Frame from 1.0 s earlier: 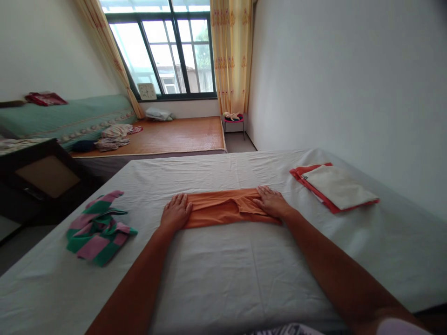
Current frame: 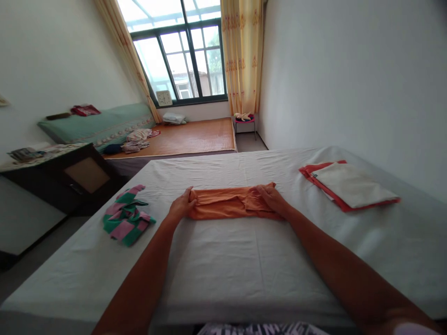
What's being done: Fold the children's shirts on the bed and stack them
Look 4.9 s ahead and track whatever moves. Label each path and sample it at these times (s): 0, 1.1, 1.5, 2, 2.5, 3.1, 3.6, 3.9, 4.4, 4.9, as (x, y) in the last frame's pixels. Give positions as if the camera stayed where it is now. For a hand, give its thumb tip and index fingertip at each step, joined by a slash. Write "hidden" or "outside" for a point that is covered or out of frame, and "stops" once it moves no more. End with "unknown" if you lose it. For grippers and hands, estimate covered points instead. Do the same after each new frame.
orange shirt: (230, 203) (254, 201) (258, 193) (256, 202) (257, 200) (351, 144) (360, 184) stops
pink and green striped shirt: (127, 218) (127, 218) (127, 218) (127, 218) (127, 218) (127, 218) (127, 218) (127, 218) (132, 220) (208, 179)
left hand: (194, 200)/(191, 189) (238, 190)/(244, 186) (243, 206)/(246, 195) (242, 205)/(244, 195) (240, 206)/(244, 196) (234, 204)/(239, 197) (237, 206)/(242, 199) (229, 213)/(235, 204) (130, 218)/(125, 216) (191, 173)/(190, 168)
right hand: (257, 188)/(250, 192) (267, 192)/(265, 188) (245, 204)/(240, 192) (267, 190)/(270, 181) (264, 194)/(261, 192) (361, 149)/(369, 140) (317, 182)/(316, 172) (248, 213)/(243, 204) (255, 211)/(248, 206) (259, 201)/(255, 200)

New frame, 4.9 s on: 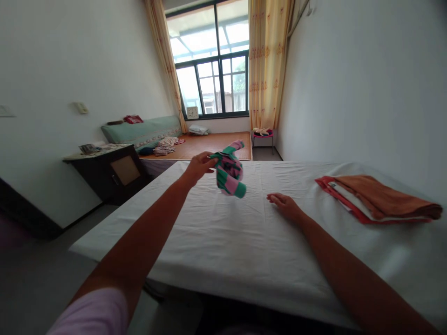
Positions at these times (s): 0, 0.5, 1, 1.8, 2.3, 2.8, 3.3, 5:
pink and green striped shirt: (229, 170) (256, 204) (256, 203) (248, 195) (249, 194) (261, 203) (263, 203) (233, 200)
left hand: (218, 162)/(216, 160) (234, 189)/(233, 188) (248, 198)/(250, 195) (216, 185)/(214, 182) (224, 191)/(230, 184) (231, 202)/(233, 193) (215, 201)/(224, 199) (192, 180)/(192, 179)
right hand: (272, 198)/(267, 198) (282, 189)/(282, 188) (265, 199)/(264, 195) (307, 184)/(311, 179) (287, 195)/(282, 192) (259, 220)/(257, 211) (279, 209)/(279, 213) (253, 222)/(247, 223)

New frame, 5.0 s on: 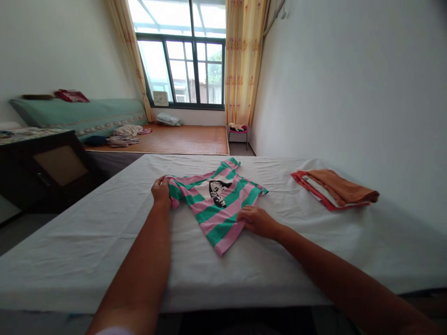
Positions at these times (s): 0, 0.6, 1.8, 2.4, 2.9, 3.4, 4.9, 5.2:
pink and green striped shirt: (220, 198) (214, 201) (226, 201) (232, 186) (241, 140) (233, 193) (231, 196) (228, 197)
left hand: (169, 178)/(168, 177) (154, 181)/(154, 176) (193, 195)/(198, 191) (156, 170)/(156, 171) (189, 109)/(188, 103) (180, 204)/(186, 193) (193, 204)/(196, 204) (194, 204)/(197, 205)
right hand: (244, 222)/(238, 223) (232, 265)/(220, 245) (257, 219)/(251, 212) (302, 178)/(298, 171) (291, 121)/(288, 119) (279, 209)/(274, 209) (275, 196)/(273, 199) (254, 188)/(256, 181)

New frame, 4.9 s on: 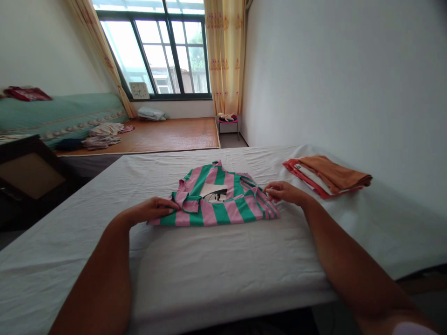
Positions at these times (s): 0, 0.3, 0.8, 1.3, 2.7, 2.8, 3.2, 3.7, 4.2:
left hand: (174, 212)/(179, 210) (176, 212)/(182, 211) (177, 210)/(182, 208) (173, 210)/(180, 204) (175, 213)/(182, 208) (175, 213)/(182, 207) (176, 212)/(182, 208) (174, 216)/(182, 209) (183, 204)/(189, 198)
right hand: (266, 192)/(264, 195) (244, 184)/(246, 176) (274, 173)/(273, 173) (285, 227)/(277, 226) (258, 182)/(259, 179) unknown

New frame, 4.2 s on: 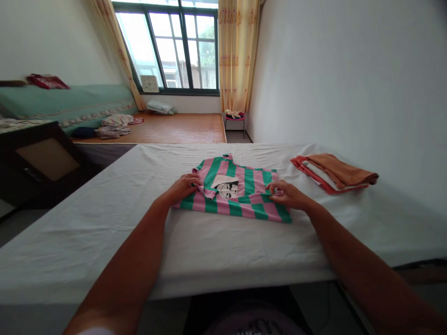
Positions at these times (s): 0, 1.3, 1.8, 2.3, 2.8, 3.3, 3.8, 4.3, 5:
left hand: (198, 188)/(203, 184) (201, 185)/(201, 179) (196, 184)/(200, 181) (194, 183)/(195, 177) (196, 184)/(202, 179) (192, 178)/(200, 177) (209, 191)/(214, 186) (208, 191)/(213, 187) (197, 173)/(197, 167)
right hand: (270, 198)/(273, 197) (280, 187)/(279, 186) (236, 194)/(230, 187) (226, 176)/(222, 175) (223, 187)/(211, 190) (227, 188)/(214, 192) (255, 174)/(250, 172) (228, 160)/(229, 158) (264, 170)/(265, 164)

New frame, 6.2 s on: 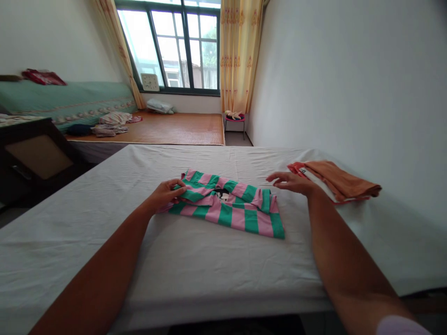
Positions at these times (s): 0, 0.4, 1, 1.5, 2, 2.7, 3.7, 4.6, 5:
left hand: (189, 190)/(186, 191) (190, 190)/(185, 192) (187, 188)/(188, 187) (191, 187)/(194, 179) (190, 187)/(193, 175) (190, 191)/(195, 178) (192, 190)/(194, 175) (196, 196)/(198, 193) (185, 183)/(186, 173)
right hand: (273, 189)/(268, 186) (278, 194)/(275, 193) (273, 188)/(268, 184) (266, 183)/(262, 182) (230, 197)/(227, 197) (208, 187)/(203, 188) (209, 191)/(203, 188) (213, 188)/(208, 186) (211, 185)/(210, 180)

